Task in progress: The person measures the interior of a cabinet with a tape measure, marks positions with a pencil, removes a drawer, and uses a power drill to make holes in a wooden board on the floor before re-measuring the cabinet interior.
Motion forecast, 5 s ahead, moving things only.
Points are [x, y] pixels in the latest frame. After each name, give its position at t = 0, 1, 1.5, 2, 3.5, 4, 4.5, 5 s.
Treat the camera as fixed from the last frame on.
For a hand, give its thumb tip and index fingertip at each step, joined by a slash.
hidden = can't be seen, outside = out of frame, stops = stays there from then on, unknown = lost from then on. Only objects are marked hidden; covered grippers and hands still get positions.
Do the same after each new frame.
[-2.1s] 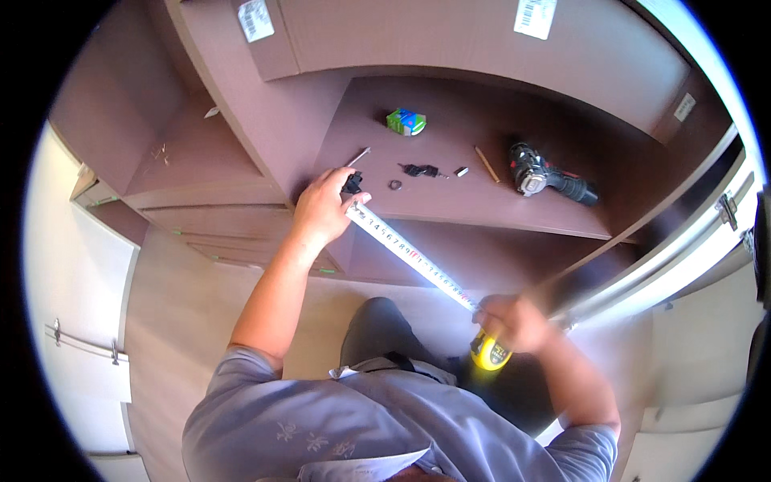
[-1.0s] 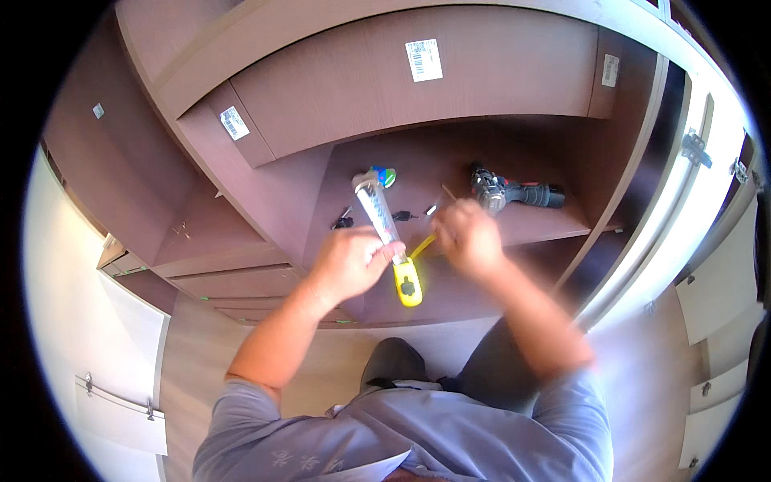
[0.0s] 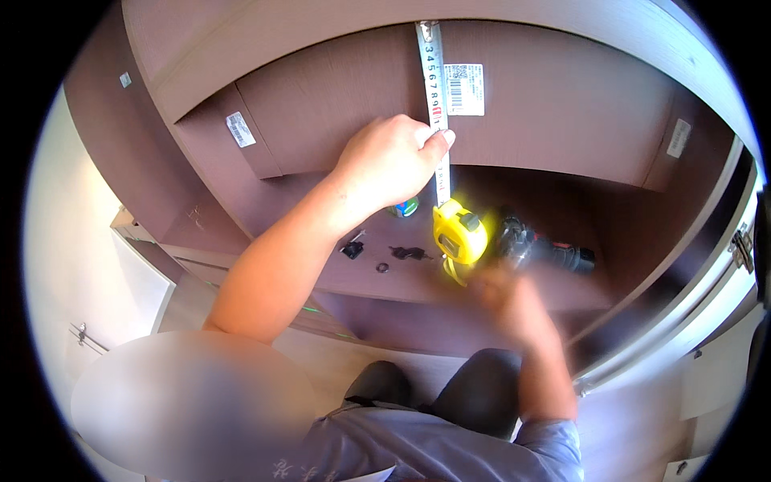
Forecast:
yellow tape measure: [459, 234] [461, 207] [460, 207] [462, 207] [468, 207] [468, 210] [454, 241] [481, 259]
wooden pencil: hidden [520, 94] [509, 89] [505, 89] [499, 87] [507, 90] [522, 196] [533, 252]
left hand: [448, 137]/[423, 165] [463, 141]/[434, 164] [460, 142]/[435, 164] [459, 143]/[433, 164] [456, 144]/[433, 161] [459, 142]/[437, 165] [450, 185]/[431, 199] [486, 202]/[485, 201]
right hand: [487, 286]/[476, 277] [497, 86]/[506, 74] [485, 79]/[495, 74] [484, 77]/[494, 72] [484, 79]/[495, 75] [491, 81]/[501, 77] [528, 219]/[527, 215] [480, 299]/[521, 252]

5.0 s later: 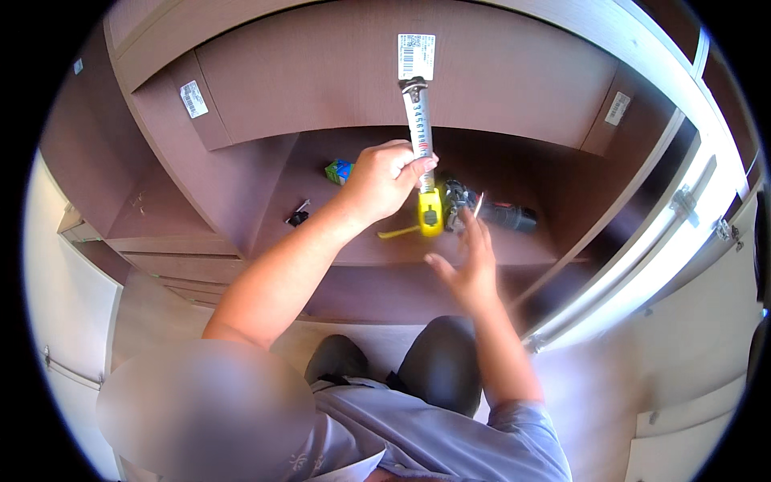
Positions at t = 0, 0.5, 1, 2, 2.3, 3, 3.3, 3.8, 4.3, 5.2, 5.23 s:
yellow tape measure: [430, 213] [392, 191] [397, 186] [389, 182] stops
wooden pencil: [478, 207] [395, 161] [405, 185] [424, 236] [416, 235] stops
brown wooden drawer: [404, 70] [404, 70] [404, 70] [404, 70] [404, 70] [395, 160] [382, 210] [369, 208] [365, 202] [358, 167] [362, 158]
white barcode sticker: [416, 57] [416, 57] [416, 57] [416, 57] [416, 57] [437, 172] [471, 263] [480, 257] [484, 251] [514, 201] [521, 199]
left hand: [431, 163]/[429, 163] [335, 165]/[340, 159] [311, 227]/[316, 219] [325, 260]/[330, 254] [260, 141]/[284, 134] [155, 224]/[197, 190] [156, 248]/[195, 209] [167, 236]/[196, 211] [170, 226]/[203, 203] [205, 194]/[227, 179] [210, 189]/[232, 177]
right hand: [428, 258]/[465, 211] [392, 205]/[393, 168] [363, 193]/[379, 169] [445, 255]/[446, 245] [547, 170]/[540, 156] [654, 240]/[627, 204] [654, 260]/[629, 229] [649, 249]/[627, 224] [648, 239]/[627, 212] [661, 213]/[639, 187] [662, 212]/[640, 187]

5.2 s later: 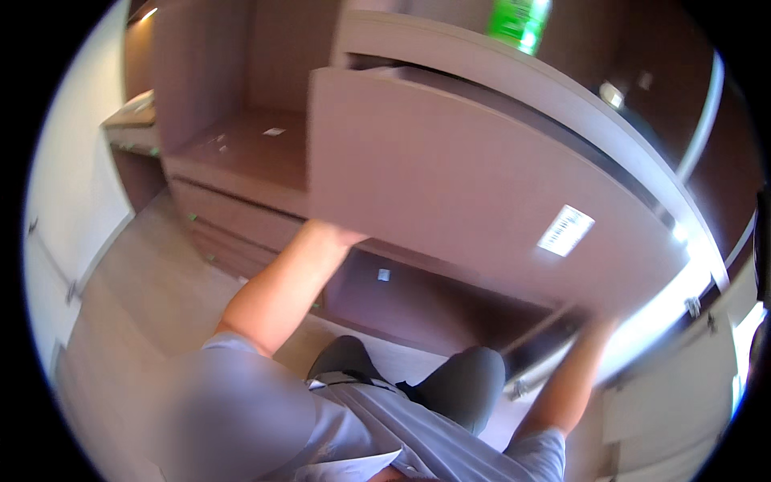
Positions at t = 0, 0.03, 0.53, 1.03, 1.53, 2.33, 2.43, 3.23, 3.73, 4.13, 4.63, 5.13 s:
brown wooden drawer: [488, 193] [490, 189] [487, 169] [481, 186] [478, 189] [467, 237] [458, 247] [576, 425] outside outside outside outside
white barcode sticker: [565, 230] [568, 231] [597, 229] [598, 237] [600, 244] [566, 336] [567, 366] outside outside outside outside outside
left hand: [364, 163]/[387, 162] [369, 162]/[390, 162] [351, 139]/[409, 133] [366, 162]/[399, 165] [360, 171]/[389, 174] [252, 201]/[297, 186] [255, 211]/[303, 195] [430, 366]/[488, 363] [506, 438]/[517, 444] [532, 440]/[529, 460] [508, 465]/[496, 479] [493, 469]/[477, 479]
right hand: [639, 274]/[626, 256] [640, 273]/[627, 256] [647, 256]/[634, 241] [650, 271]/[637, 256] [648, 281]/[636, 266] [672, 335]/[666, 314] [675, 355]/[670, 333] outside unknown

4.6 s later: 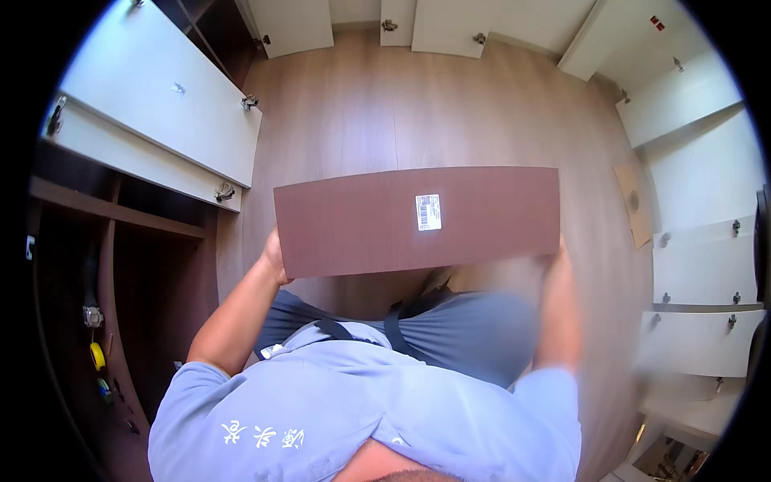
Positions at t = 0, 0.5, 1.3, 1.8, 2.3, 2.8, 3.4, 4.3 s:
brown wooden drawer: [418, 222] [417, 247] [409, 228] [424, 223] [416, 214] [414, 212] [422, 217] [406, 214]
white barcode sticker: [428, 212] [429, 234] [428, 217] [442, 213] [455, 208] [457, 211] [460, 214] hidden
left hand: [293, 212]/[321, 217] [308, 222]/[329, 232] [340, 217]/[328, 181] [360, 222]/[345, 188] [366, 215]/[350, 179] [363, 213]/[347, 178] [362, 215]/[347, 180] [227, 252]/[216, 232]
right hand: [540, 215]/[528, 211] [523, 236]/[512, 235] [434, 223]/[433, 215] [444, 215]/[447, 209] [442, 204]/[437, 198] [449, 201]/[448, 197] [461, 207]/[451, 205] [383, 342]/[358, 319]

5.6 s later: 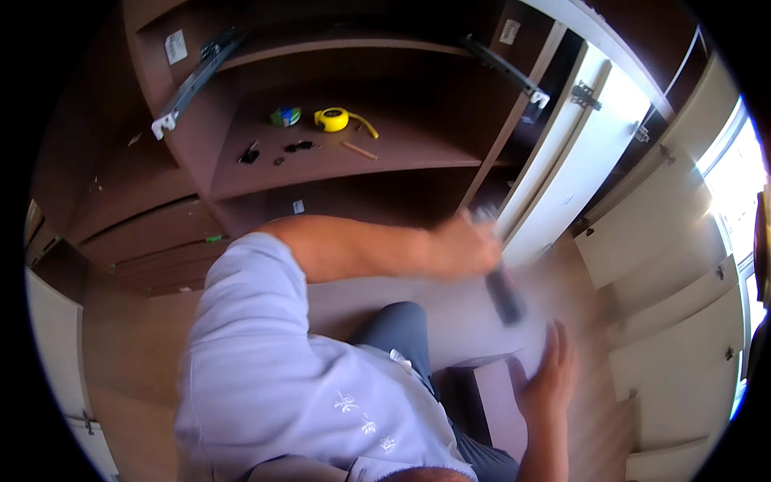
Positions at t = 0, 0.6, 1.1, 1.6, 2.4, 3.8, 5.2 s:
cordless power drill: [496, 268] [558, 386] [559, 396] [505, 431] [513, 457] [518, 469] [529, 457]
metal drill bit: [253, 145] [254, 121] [255, 100] [522, 335] [549, 401] [502, 447] [508, 441]
left hand: [476, 262]/[488, 257] [279, 120]/[271, 115] [256, 104]/[249, 98] [526, 320]/[531, 320] [553, 402]/[549, 415] [540, 436]/[534, 450] [539, 438]/[535, 445]
right hand: [520, 358]/[556, 322] [540, 412]/[551, 393] [538, 413]/[548, 400] [504, 437]/[525, 409] [516, 471]/[538, 453] outside/[508, 479] [530, 472]/[534, 461]

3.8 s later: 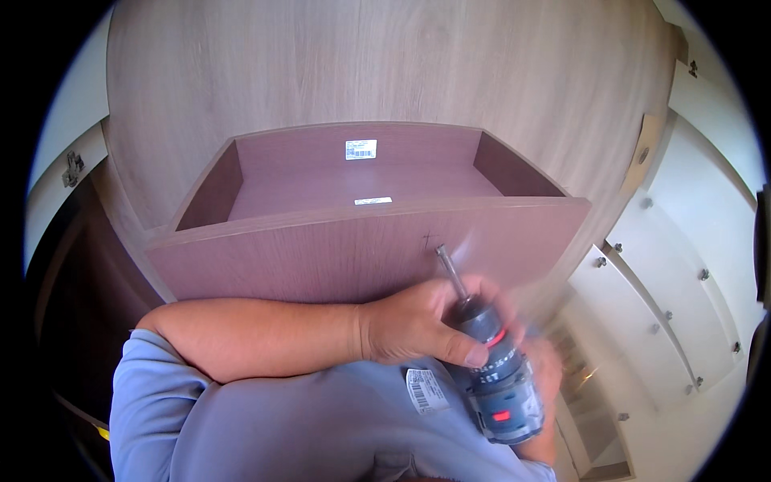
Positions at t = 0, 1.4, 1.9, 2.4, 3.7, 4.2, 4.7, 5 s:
cordless power drill: [496, 376] [493, 380] [507, 377] [511, 375] [502, 377] [515, 385] [505, 357] [504, 358]
metal drill bit: [452, 271] [454, 270] [469, 263] [468, 260] [438, 263] [439, 256] [447, 236] [449, 236]
left hand: [483, 366]/[510, 319] [489, 344]/[502, 316] [495, 332]/[507, 310] [497, 330]/[511, 304] [479, 341]/[498, 303] [467, 349]/[495, 325] [524, 434]/[559, 466] [523, 434]/[540, 467]
right hand: [499, 359]/[504, 344] [525, 364]/[525, 334] [536, 365]/[535, 330] [540, 358]/[537, 325] [536, 358]/[533, 327] [542, 381]/[546, 324] [530, 390]/[541, 340] [525, 383]/[542, 344]

